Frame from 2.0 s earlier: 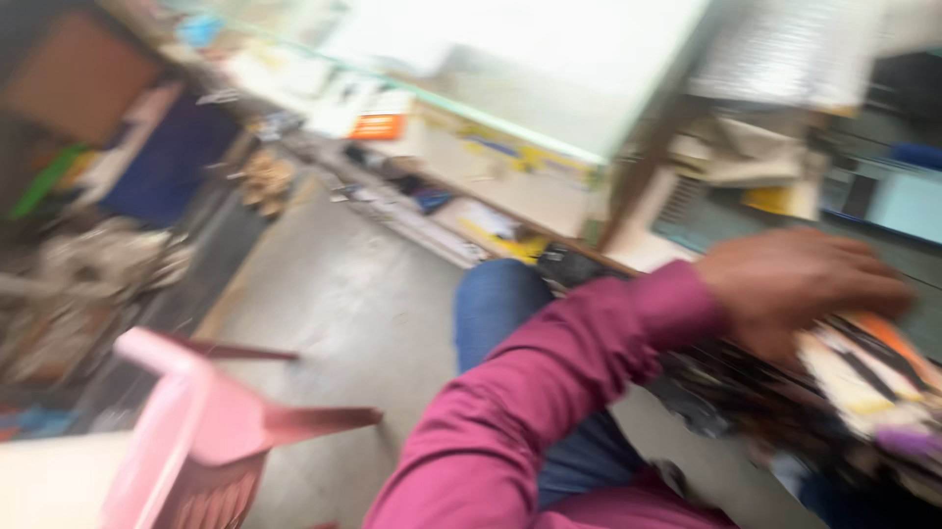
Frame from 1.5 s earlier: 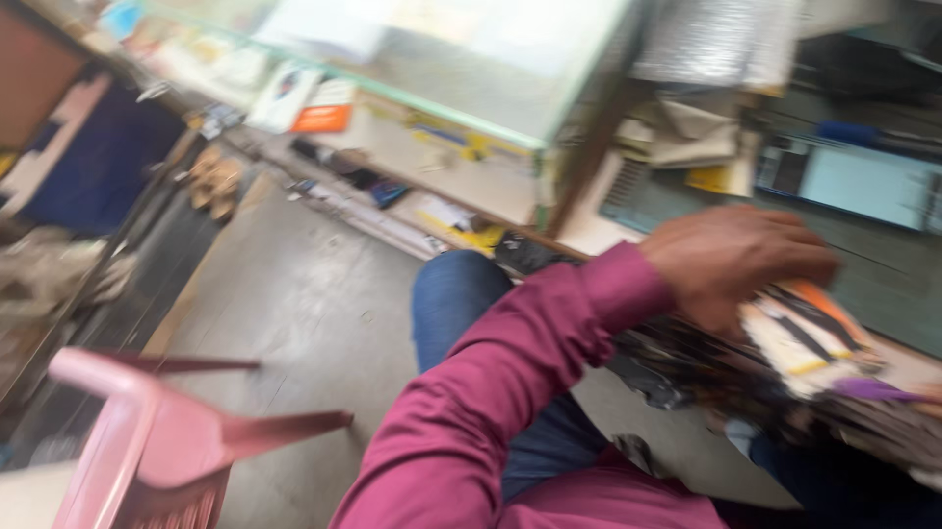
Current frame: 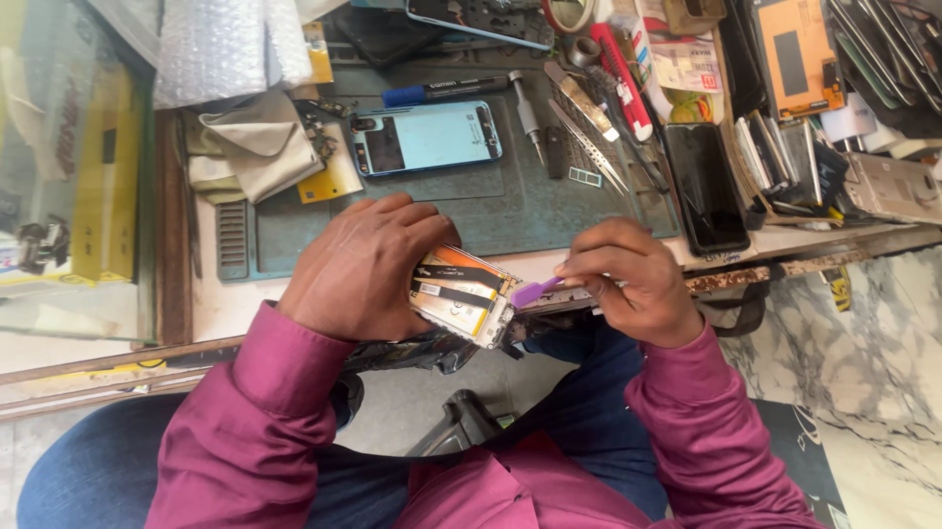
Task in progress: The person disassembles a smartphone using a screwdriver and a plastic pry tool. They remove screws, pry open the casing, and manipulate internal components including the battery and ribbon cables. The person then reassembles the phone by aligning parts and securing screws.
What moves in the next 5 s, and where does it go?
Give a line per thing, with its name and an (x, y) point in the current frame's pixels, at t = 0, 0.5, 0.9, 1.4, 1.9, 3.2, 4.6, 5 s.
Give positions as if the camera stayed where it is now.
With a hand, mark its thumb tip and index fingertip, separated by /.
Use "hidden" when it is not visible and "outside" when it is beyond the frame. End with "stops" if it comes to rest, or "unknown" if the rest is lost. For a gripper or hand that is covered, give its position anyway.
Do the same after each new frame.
purple toothbrush: (556, 282) (528, 329) (551, 280) (524, 333) (564, 292) (572, 271) (531, 325) (539, 329)
right hand: (566, 278)/(555, 276) (551, 320)/(545, 314) (569, 265)/(558, 263) (553, 320)/(547, 312) (558, 292)/(557, 281) (579, 267)/(579, 257) (556, 315)/(546, 313) (564, 319)/(554, 317)

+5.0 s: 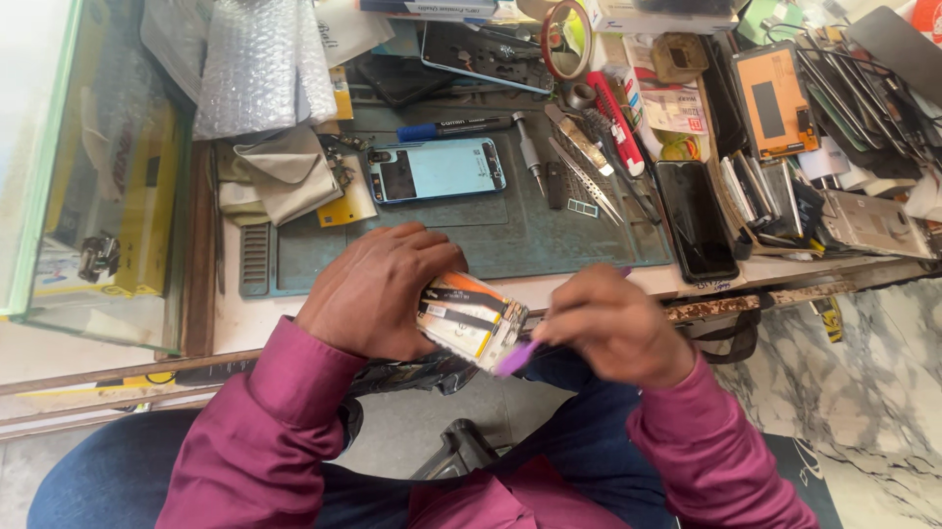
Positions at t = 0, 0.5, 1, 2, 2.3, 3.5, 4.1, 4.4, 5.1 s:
purple toothbrush: (533, 347) (532, 337) (558, 312) (582, 219) (604, 164) (604, 181) stops
black smartphone: (695, 220) (695, 220) (695, 220) (695, 220) (695, 220) (692, 232) (760, 207) (821, 205) (870, 204)
right hand: (555, 334)/(545, 331) (556, 332)/(544, 326) (568, 301)/(557, 302) (601, 233)/(608, 223) (619, 182)/(605, 152) (657, 264)/(739, 214) (705, 246)/(780, 207) (735, 244)/(837, 213) (762, 240)/(866, 215)

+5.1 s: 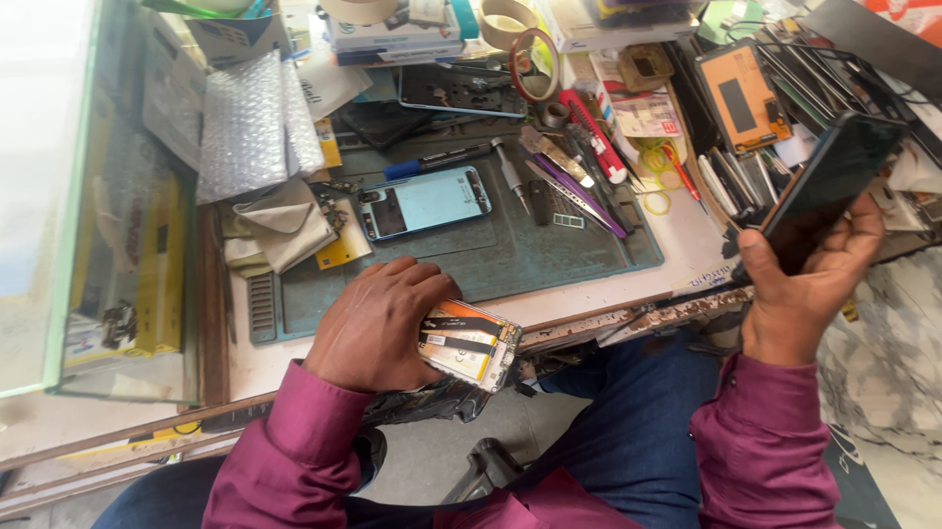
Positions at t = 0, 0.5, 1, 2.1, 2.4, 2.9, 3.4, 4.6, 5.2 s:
purple toothbrush: (578, 194) (578, 194) (578, 194) (578, 194) (578, 194) (582, 191) (617, 178) (568, 312) (527, 367)
black smartphone: (829, 191) (818, 193) (766, 203) (681, 224) (677, 233) stops
right hand: (743, 233)/(843, 196) (733, 230)/(848, 186) (706, 246)/(792, 197) (665, 253)/(688, 247) (665, 235)/(678, 237) (595, 209)/(595, 189) (624, 191)/(628, 175) (573, 308)/(565, 292) (558, 346)/(546, 342)

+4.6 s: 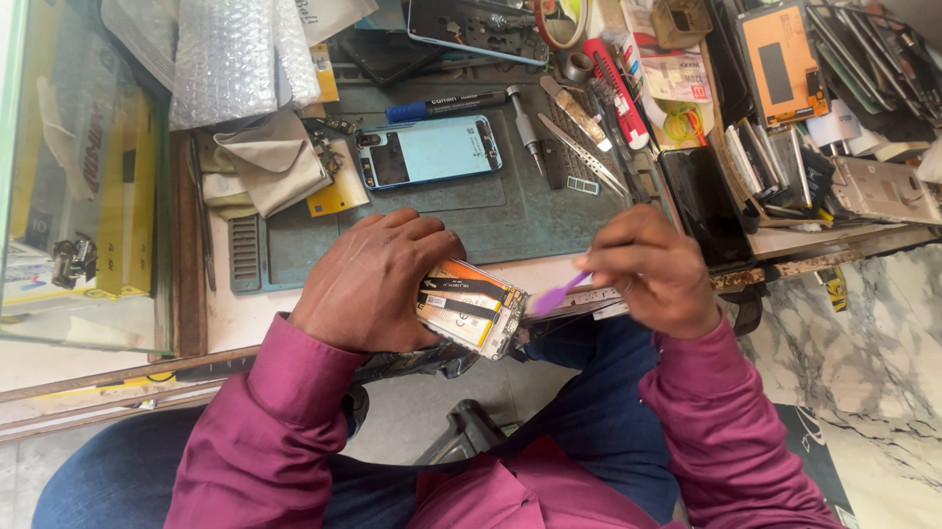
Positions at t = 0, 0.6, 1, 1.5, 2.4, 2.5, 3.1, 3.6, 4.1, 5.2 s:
purple toothbrush: (577, 281) (528, 335) (540, 321) (537, 300) (563, 285) (523, 337) (548, 307) (545, 324) (540, 319) (553, 307)
right hand: (581, 277)/(575, 260) (560, 315)/(549, 310) (561, 300)/(549, 302) (559, 291)/(545, 288) (575, 277)/(559, 271) (550, 324)/(539, 323) (565, 300)/(554, 300) (563, 309)/(551, 307) (558, 304)/(552, 303) (561, 294)/(554, 294)

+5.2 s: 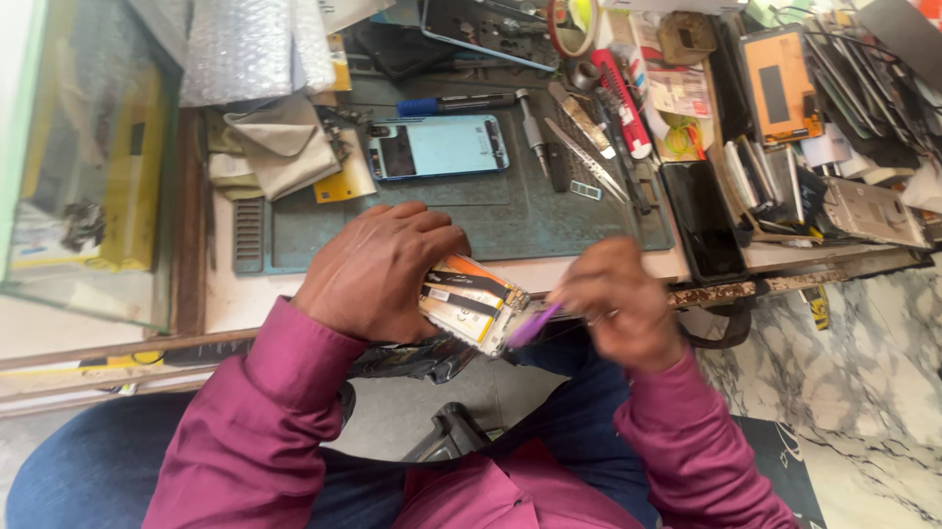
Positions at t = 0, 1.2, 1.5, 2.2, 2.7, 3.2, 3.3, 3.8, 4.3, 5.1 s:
purple toothbrush: (552, 312) (538, 332) (536, 332) (560, 289) (530, 304) (549, 270) (530, 303) (555, 270) (562, 272) (518, 327)
right hand: (560, 299)/(554, 299) (556, 313)/(543, 312) (545, 319)/(542, 315) (598, 274)/(571, 285) (554, 291)/(545, 295) (577, 267)/(557, 273) (562, 288)/(548, 291) (574, 264)/(562, 270) (574, 272)/(556, 285) (546, 313)/(537, 315)

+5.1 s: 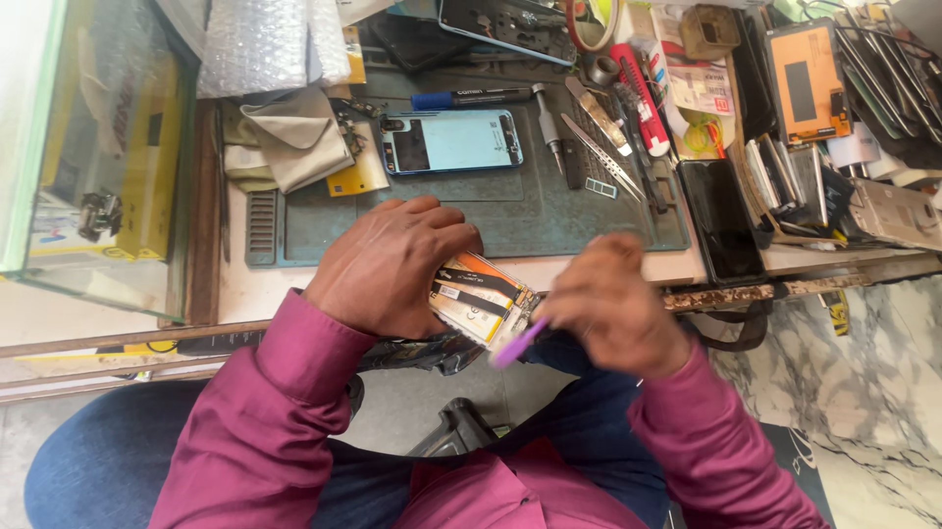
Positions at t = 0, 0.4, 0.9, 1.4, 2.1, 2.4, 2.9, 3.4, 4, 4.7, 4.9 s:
opened phone with exposed battery: (477, 300) (479, 299) (476, 299) (477, 287) (466, 230) (461, 221) (465, 231) stops
purple toothbrush: (536, 329) (547, 331) (583, 303) (663, 122) (660, 150) stops
small black speaker module: (573, 166) (573, 166) (573, 166) (573, 166) (590, 157) (565, 215) (527, 221) (527, 229) stops
left hand: (459, 312)/(468, 258) (460, 307)/(466, 258) (457, 313)/(466, 259) (460, 307)/(464, 250) (477, 265)/(445, 197) (477, 268)/(439, 195) (483, 279)/(444, 200) (487, 279)/(446, 205) (485, 280)/(447, 208) (485, 284)/(447, 201) (483, 279)/(451, 192)
right hand: (559, 312)/(550, 315) (566, 316)/(560, 314) (572, 297)/(565, 288) (633, 138)/(628, 120) (585, 162)/(602, 129) (573, 210)/(582, 180) (522, 228)/(526, 195) (523, 245)/(530, 197) (525, 252)/(531, 200) (516, 250)/(515, 225) (519, 247)/(516, 249)

